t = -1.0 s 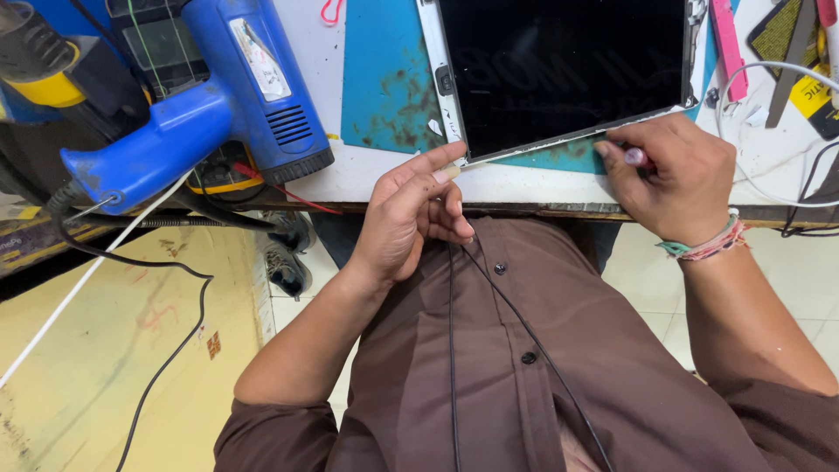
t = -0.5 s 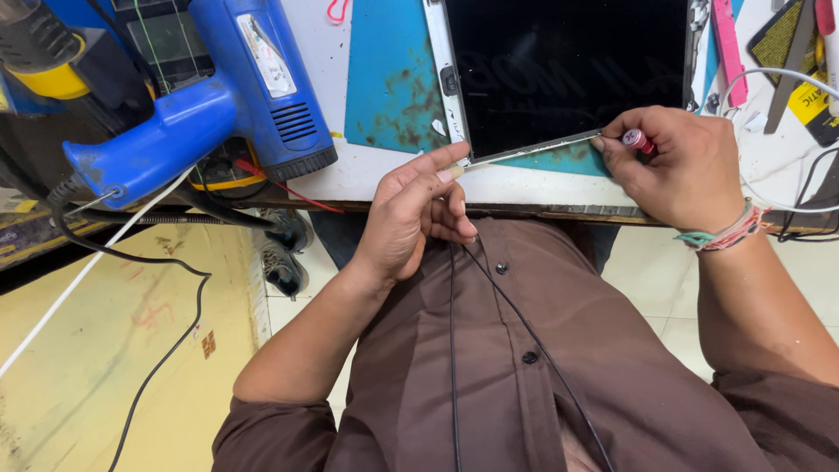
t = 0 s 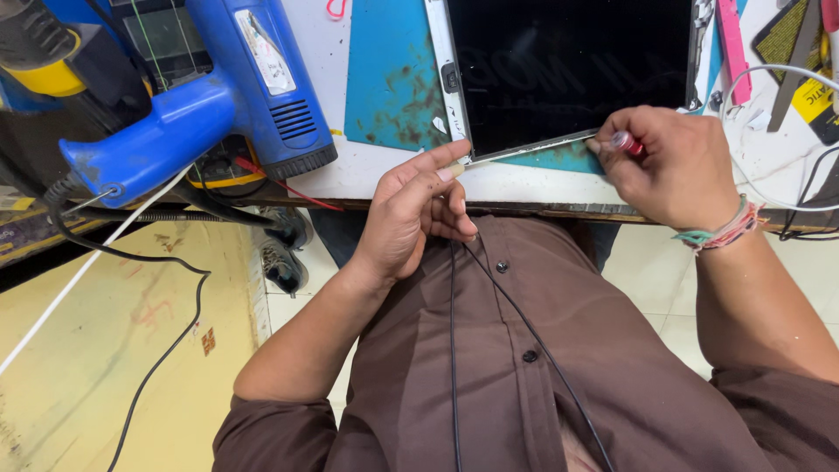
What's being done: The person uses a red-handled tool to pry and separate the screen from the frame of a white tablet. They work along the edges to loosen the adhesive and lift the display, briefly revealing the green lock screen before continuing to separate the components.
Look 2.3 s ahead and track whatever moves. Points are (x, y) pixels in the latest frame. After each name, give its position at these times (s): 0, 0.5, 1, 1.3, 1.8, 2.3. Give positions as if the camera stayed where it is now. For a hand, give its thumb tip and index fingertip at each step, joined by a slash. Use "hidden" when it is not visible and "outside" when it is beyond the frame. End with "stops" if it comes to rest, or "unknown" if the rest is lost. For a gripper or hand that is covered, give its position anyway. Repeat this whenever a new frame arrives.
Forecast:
red-handled screwdriver: (628, 143) (623, 172) (585, 168) (534, 211) (720, 125) (718, 100)
right hand: (605, 150)/(610, 146) (617, 143)/(610, 127) (574, 151)/(564, 141) (531, 206)/(529, 196) (680, 116)/(697, 105) (679, 119)/(697, 105)

